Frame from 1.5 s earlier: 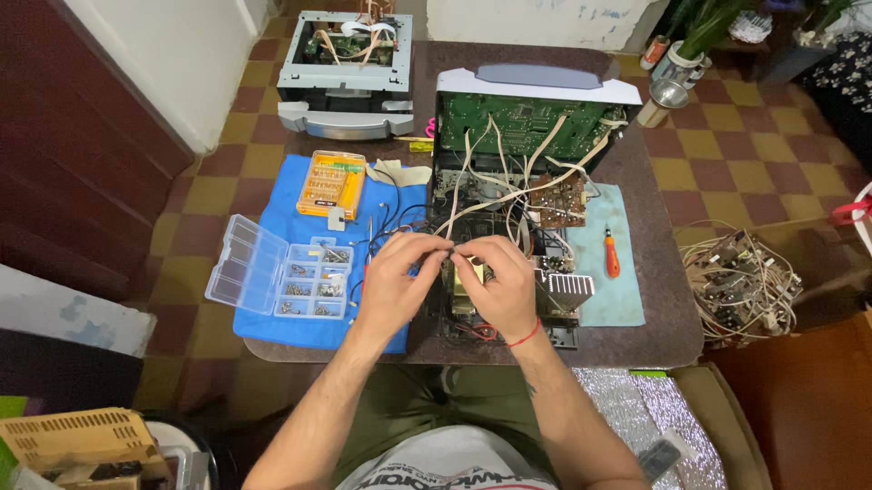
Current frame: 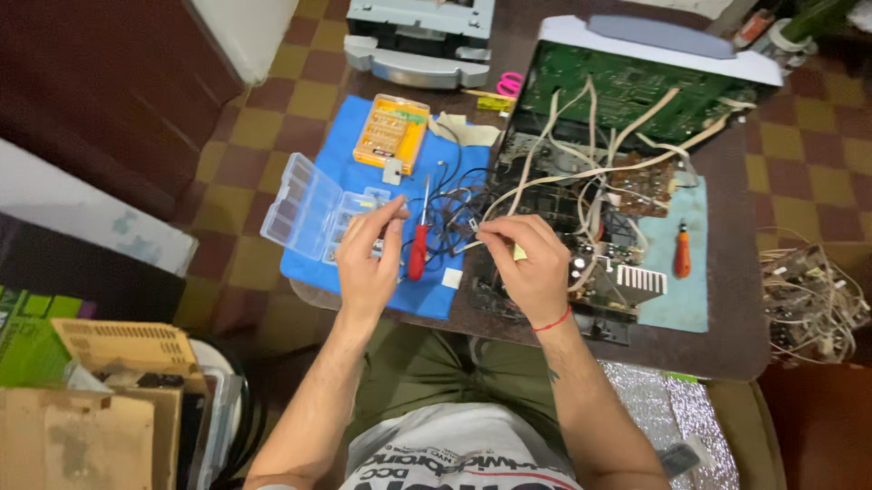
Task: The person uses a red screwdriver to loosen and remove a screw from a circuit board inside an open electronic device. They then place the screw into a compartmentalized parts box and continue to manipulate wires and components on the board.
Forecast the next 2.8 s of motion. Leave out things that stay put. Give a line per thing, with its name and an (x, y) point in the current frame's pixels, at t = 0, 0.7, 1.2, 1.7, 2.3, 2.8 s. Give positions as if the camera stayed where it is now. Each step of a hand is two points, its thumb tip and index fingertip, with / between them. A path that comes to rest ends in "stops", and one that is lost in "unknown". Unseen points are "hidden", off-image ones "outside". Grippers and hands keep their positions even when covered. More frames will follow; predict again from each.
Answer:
small metal clip: (474, 225) (371, 237) (352, 211) (348, 203) stops
small screw: (405, 206) hidden hidden hidden (362, 246) hidden
left hand: (392, 218)/(403, 197) (336, 253)/(354, 245) (352, 256)/(365, 259) (341, 247)/(366, 256) stops
right hand: (482, 229)/(483, 227) (381, 236)/(376, 237) (359, 208)/(358, 208) (358, 200)/(354, 200) stops

